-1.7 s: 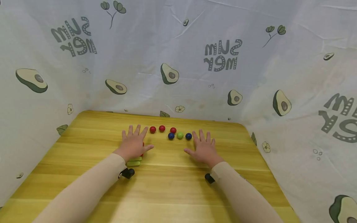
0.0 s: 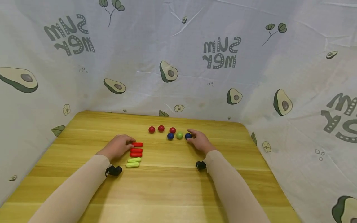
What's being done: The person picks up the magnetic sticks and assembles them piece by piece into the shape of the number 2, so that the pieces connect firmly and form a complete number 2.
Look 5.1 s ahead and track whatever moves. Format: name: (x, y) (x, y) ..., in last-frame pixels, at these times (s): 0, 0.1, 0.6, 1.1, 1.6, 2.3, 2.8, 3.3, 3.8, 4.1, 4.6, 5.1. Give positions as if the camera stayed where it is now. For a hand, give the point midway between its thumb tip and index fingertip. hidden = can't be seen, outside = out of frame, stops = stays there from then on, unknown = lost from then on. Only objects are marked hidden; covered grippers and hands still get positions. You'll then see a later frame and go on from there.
red magnetic stick: (137, 144) (137, 144) (137, 145) (138, 143) (147, 142) (158, 143) (166, 144) (172, 142) (175, 142) (178, 142) stops
left hand: (140, 145) (140, 144) (140, 145) (142, 143) (151, 143) (162, 144) (171, 145) (177, 143) (180, 143) stops
right hand: (194, 135) (194, 135) (195, 137) (195, 140) (195, 142) stops

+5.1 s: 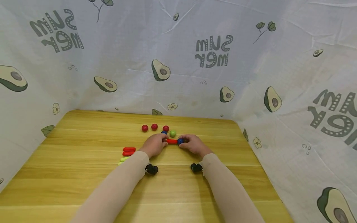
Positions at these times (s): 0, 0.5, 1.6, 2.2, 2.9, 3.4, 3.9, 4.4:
red magnetic ball: (145, 128) (145, 128) (145, 128) (145, 128) (145, 130) (147, 134) (153, 137) (159, 139)
left hand: (174, 142) (161, 136) (154, 127) (152, 127) (151, 130) (153, 134) (160, 137) (165, 139)

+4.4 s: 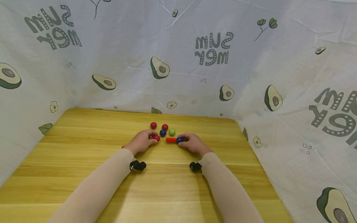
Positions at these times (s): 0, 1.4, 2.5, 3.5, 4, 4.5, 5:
red magnetic stick: hidden (128, 147) (128, 147) (128, 147) (129, 147) (129, 144) (143, 141)
left hand: (163, 138) (170, 140) (169, 140) (135, 146) (134, 146) (136, 146) (149, 139)

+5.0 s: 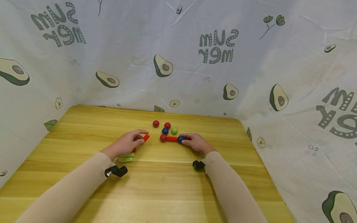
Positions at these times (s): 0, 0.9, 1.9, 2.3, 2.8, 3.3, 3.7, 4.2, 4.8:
red magnetic stick: (145, 139) (164, 149) (177, 149) (179, 148) stops
left hand: (152, 137) (172, 146) (184, 149) stops

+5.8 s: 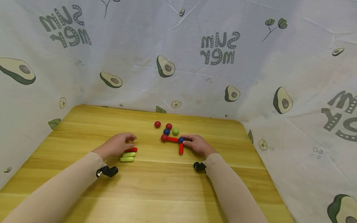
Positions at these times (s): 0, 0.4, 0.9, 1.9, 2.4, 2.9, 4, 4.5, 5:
red magnetic ball: (157, 125) (157, 125) (157, 125) (158, 126) (157, 128) (156, 130) (174, 158) (179, 159) (181, 158)
left hand: (142, 143) (141, 137) (154, 127) (164, 126) (164, 128) (162, 130) (181, 160) (186, 160) (188, 160)

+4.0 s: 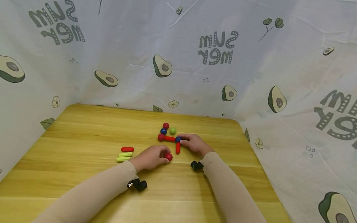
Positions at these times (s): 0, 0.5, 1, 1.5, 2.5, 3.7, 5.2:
red magnetic ball: (168, 157) (174, 158) (176, 158) stops
left hand: (175, 159) (181, 160) (183, 159) (183, 159) (184, 159) (184, 159) (154, 138)

